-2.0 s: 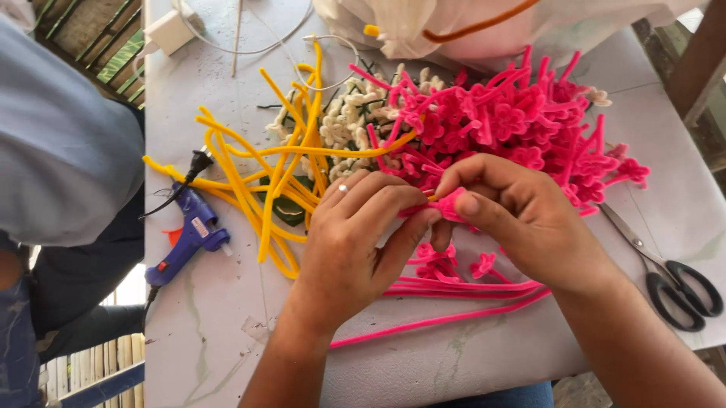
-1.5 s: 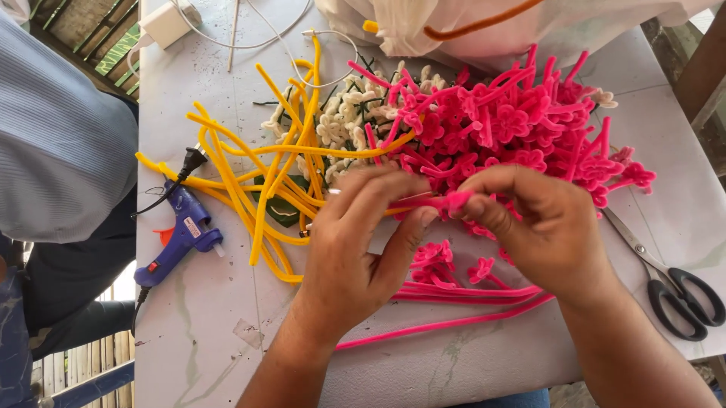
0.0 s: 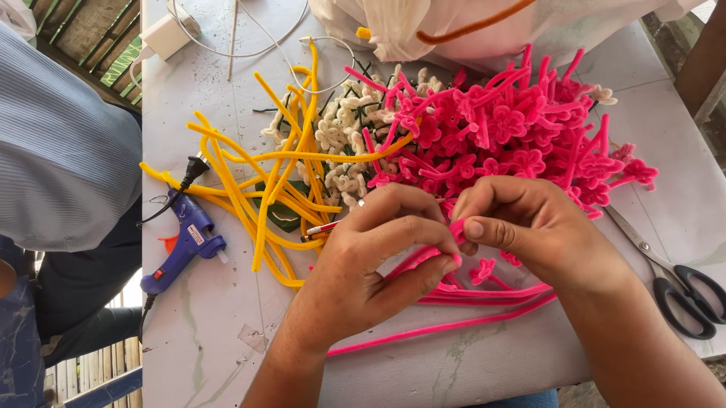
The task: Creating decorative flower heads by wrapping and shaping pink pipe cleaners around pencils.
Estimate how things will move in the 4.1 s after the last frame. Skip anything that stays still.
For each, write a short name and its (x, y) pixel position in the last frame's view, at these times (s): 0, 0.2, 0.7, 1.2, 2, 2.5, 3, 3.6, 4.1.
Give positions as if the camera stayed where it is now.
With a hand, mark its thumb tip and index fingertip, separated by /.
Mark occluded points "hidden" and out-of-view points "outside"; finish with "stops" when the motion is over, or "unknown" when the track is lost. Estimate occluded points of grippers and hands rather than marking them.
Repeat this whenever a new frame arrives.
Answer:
pink pipe cleaner flower: (456, 233) (434, 224) (444, 212) (444, 210) (434, 215) (437, 220) (451, 261) (442, 251) (458, 284)
left hand: (451, 254)/(453, 248) (428, 234)/(422, 233) (431, 225)/(428, 219) (433, 232)/(434, 223) (417, 219)/(422, 214) (435, 231)/(430, 209) (441, 250)/(441, 245) (428, 235)/(412, 264) (438, 275)/(424, 298)
right hand: (466, 226)/(463, 233) (444, 230)/(444, 224) (460, 209)/(459, 214) (458, 212)/(456, 205) (443, 217)/(445, 212) (452, 226)/(444, 216) (465, 256)/(456, 252) (471, 260)/(465, 241) (455, 306)/(449, 274)

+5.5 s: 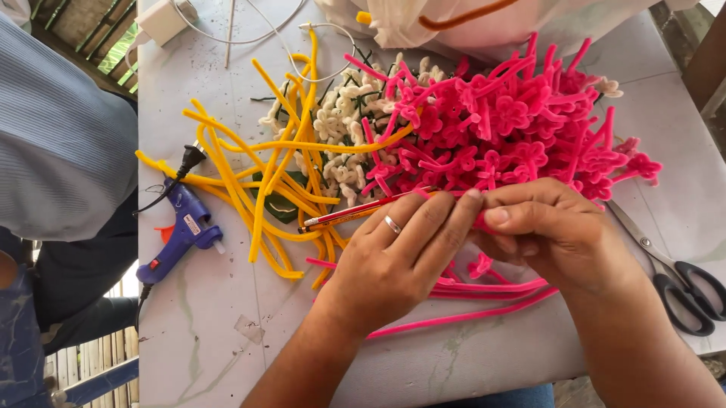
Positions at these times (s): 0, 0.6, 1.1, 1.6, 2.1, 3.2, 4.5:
pink pipe cleaner flower: (481, 220) (494, 256) (499, 272) (457, 219) (456, 204) (434, 207) (490, 199)
left hand: (458, 233)/(476, 194) (491, 265)/(463, 289) (470, 277)/(473, 298) (446, 223)/(466, 245) (454, 218)/(454, 187) (427, 214)/(425, 193) (486, 249)/(487, 239)
right hand: (495, 216)/(518, 247) (527, 261)/(516, 239) (511, 280)/(503, 295) (480, 216)/(465, 191) (468, 200)/(468, 180) (424, 253)/(442, 232) (503, 202)/(524, 216)

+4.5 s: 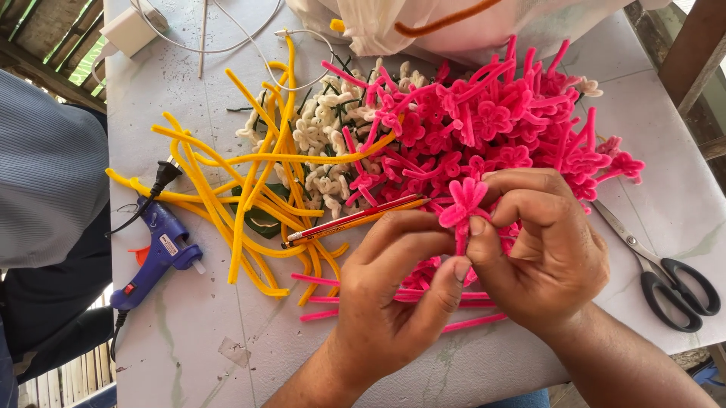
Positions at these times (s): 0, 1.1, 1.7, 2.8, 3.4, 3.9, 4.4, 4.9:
pink pipe cleaner flower: (464, 205) (447, 228) (428, 235) (428, 237) (402, 219) (422, 210) (437, 221) (421, 209)
left hand: (461, 259)/(462, 246) (443, 250)/(443, 207) (423, 241)/(415, 222) (412, 239)/(423, 235) (406, 223)/(404, 193) (413, 219)/(407, 211) (423, 224)/(415, 224) (416, 226)/(412, 215)
right hand: (478, 207)/(499, 222) (449, 254)/(471, 246) (443, 251)/(449, 239) (429, 236)/(416, 256) (417, 237)/(421, 215) (432, 227)/(437, 207) (451, 227)/(441, 223) (439, 219)/(414, 219)

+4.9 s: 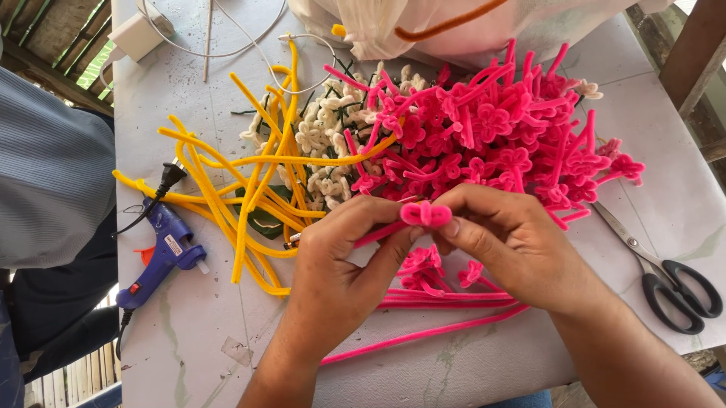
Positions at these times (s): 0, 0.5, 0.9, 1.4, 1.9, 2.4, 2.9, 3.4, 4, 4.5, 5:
pink pipe cleaner flower: (424, 214) (424, 217) (424, 222) (421, 213) (420, 215) (427, 219) (425, 212) (424, 217) (430, 227) (433, 231) (420, 220)
left hand: (419, 231)/(415, 221) (420, 225)/(414, 240) (412, 231)/(421, 230) (414, 222)/(419, 211) (414, 222)/(404, 241) (414, 224)/(423, 222) (412, 216)/(415, 209) (411, 215)/(402, 231) (421, 229)/(409, 231) (420, 234)/(412, 239) (413, 225)/(406, 231)
right hand: (442, 225)/(417, 224) (422, 234)/(434, 252) (433, 228)/(430, 218) (455, 221)/(442, 213) (417, 233)/(433, 248) (436, 222)/(436, 218) (451, 217)/(441, 214) (424, 233)/(430, 236) (430, 243)/(428, 224) (435, 247)/(430, 245) (430, 233)/(427, 263)

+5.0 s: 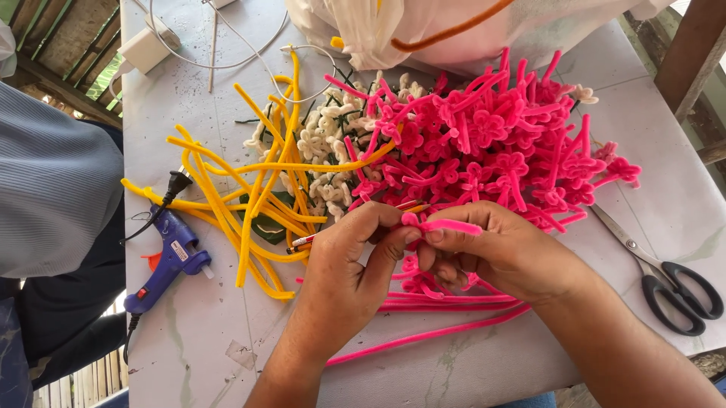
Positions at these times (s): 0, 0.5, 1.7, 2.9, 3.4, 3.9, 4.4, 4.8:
pink pipe cleaner flower: (417, 226) (425, 249) (419, 219) (419, 214) (425, 211) (412, 212) (415, 232) (416, 207)
left hand: (410, 231)/(403, 237) (426, 250)/(412, 270) (416, 229)/(417, 220) (411, 223)/(398, 250) (412, 215)/(413, 221) (407, 222)/(410, 216) (401, 242)/(405, 240) (405, 215)/(404, 211)
right hand: (428, 238)/(425, 267) (432, 269)/(440, 289) (436, 207)/(429, 189) (431, 223)/(431, 212) (436, 221)/(434, 207) (428, 219)/(420, 210) (430, 231)/(421, 231) (429, 209)/(427, 204)

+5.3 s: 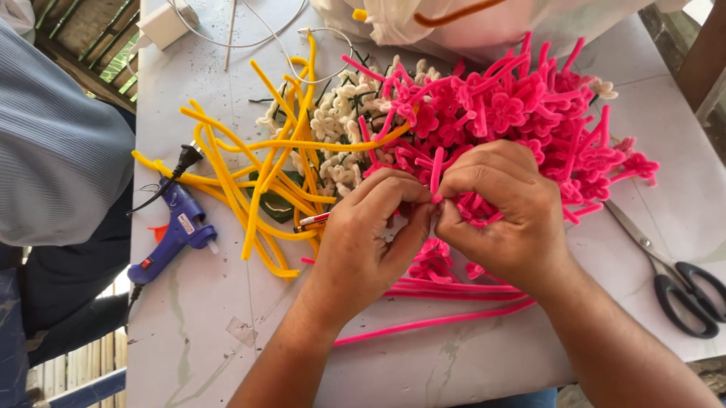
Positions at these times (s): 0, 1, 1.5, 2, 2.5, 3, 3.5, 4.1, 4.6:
pink pipe cleaner flower: (437, 197) (416, 202) (423, 195) (440, 168) (439, 150) (450, 148) (444, 160) (441, 145) (450, 161)
left hand: (429, 206)/(427, 206) (415, 206)/(406, 200) (421, 203)/(412, 202) (422, 179)/(425, 174) (425, 159)/(422, 153) (425, 155)/(425, 148) (432, 171)/(434, 165) (440, 151)/(440, 140) (446, 152)/(457, 150)
right hand: (448, 193)/(444, 199) (431, 208)/(426, 202) (438, 194)/(428, 197) (459, 169)/(456, 160) (448, 154)/(441, 145) (474, 141)/(473, 136) (459, 165)/(453, 162) (474, 125)/(449, 93) (469, 153)/(458, 152)

